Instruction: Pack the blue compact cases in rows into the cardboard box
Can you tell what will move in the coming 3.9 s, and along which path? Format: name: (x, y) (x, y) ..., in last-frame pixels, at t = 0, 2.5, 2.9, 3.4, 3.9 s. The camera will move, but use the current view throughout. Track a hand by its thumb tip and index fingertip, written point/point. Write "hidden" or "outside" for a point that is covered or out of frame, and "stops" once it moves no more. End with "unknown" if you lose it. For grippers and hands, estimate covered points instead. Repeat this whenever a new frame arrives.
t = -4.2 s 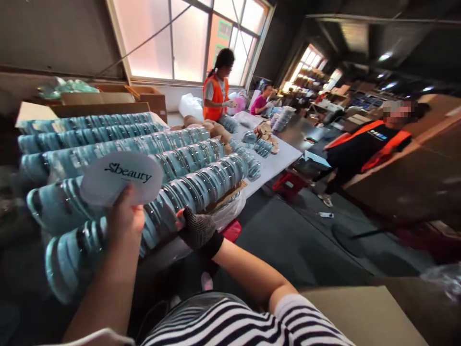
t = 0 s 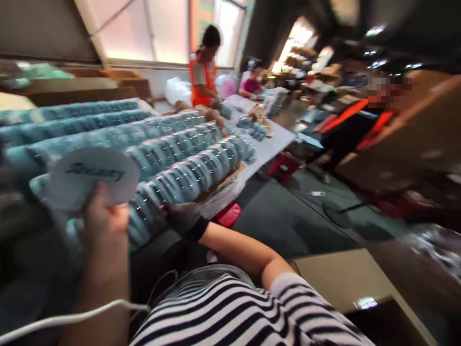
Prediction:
stack of white oval Sbeauty cards: (94, 178) (101, 168) (19, 204) (13, 210) (8, 212)
single white oval Sbeauty card: hidden hidden (168, 234) (139, 222) hidden
right hand: (162, 213)/(162, 209) (138, 181)/(136, 166) (183, 240)/(177, 220) (145, 226)/(149, 220) (144, 233)/(145, 232)

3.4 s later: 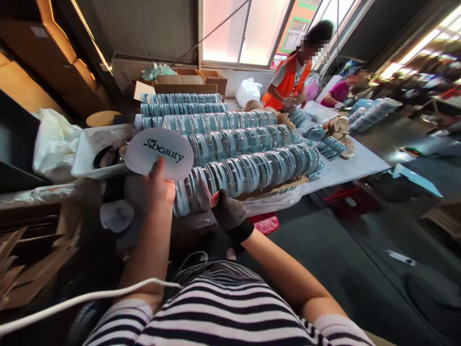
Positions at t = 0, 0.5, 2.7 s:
left hand: (167, 158)/(155, 152) (151, 157)/(153, 153) (172, 180)/(170, 166)
right hand: (211, 197)/(212, 194) (206, 202)/(206, 202) (191, 198)/(194, 196)

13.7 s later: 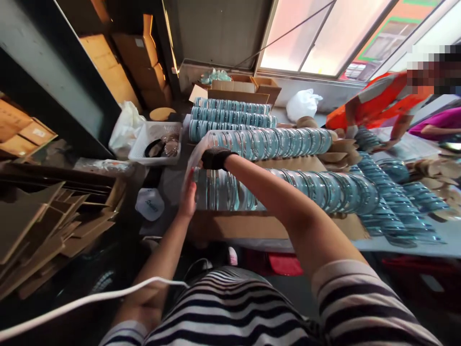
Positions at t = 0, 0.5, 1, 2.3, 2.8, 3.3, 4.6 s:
right hand: (203, 167)/(207, 166) (199, 178)/(200, 177) (216, 184)/(218, 184) (237, 167)/(230, 167) (240, 220)/(235, 218) (254, 167)/(247, 167) (275, 217)/(270, 214)

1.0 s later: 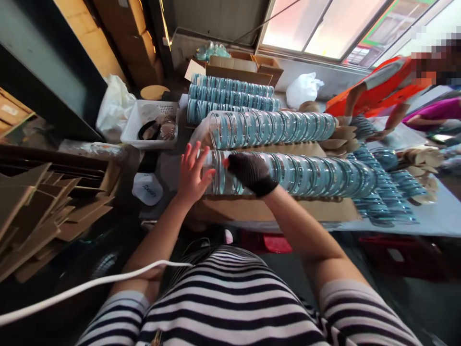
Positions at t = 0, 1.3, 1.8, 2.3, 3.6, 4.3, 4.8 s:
left hand: (214, 171)/(208, 150) (240, 181)/(241, 161) (239, 180)/(238, 159) (256, 186)/(257, 162) (272, 188)/(280, 165) (292, 183)/(289, 165) (302, 183)/(300, 162)
right hand: (221, 167)/(222, 168) (242, 151)/(234, 151) (243, 204)/(238, 202) (259, 151)/(252, 151) (277, 201)/(273, 198) (290, 159)/(284, 158) (305, 189)/(296, 185)

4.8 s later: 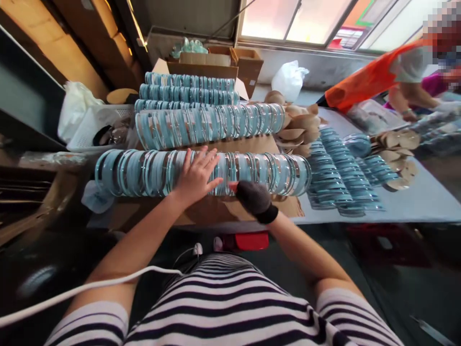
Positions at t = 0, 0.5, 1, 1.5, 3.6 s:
left hand: (223, 177)/(222, 155) (234, 175)/(235, 157) (237, 178)/(236, 157) (254, 180)/(253, 158) (272, 181)/(273, 159)
right hand: (233, 183)/(229, 180) (236, 150)/(236, 148) (240, 203)/(238, 203) (258, 154)/(253, 150) (272, 154)/(266, 154)

